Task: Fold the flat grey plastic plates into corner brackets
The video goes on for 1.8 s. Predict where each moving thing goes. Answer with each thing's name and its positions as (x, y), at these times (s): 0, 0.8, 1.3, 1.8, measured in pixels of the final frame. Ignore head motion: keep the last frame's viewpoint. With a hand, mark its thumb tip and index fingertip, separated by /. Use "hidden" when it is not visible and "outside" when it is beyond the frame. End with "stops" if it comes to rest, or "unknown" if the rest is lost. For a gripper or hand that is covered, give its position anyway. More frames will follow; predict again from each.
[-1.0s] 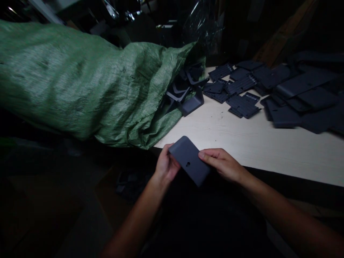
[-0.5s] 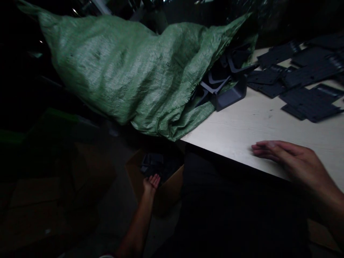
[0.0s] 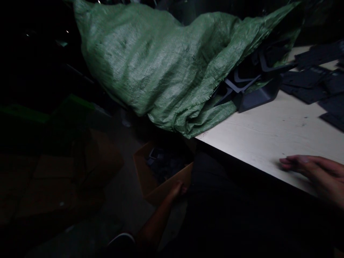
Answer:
left hand: (185, 178)/(186, 181) (151, 105)/(150, 107) (162, 104)/(157, 107) unknown
right hand: (296, 158)/(290, 160) (332, 143)/(317, 143) unknown

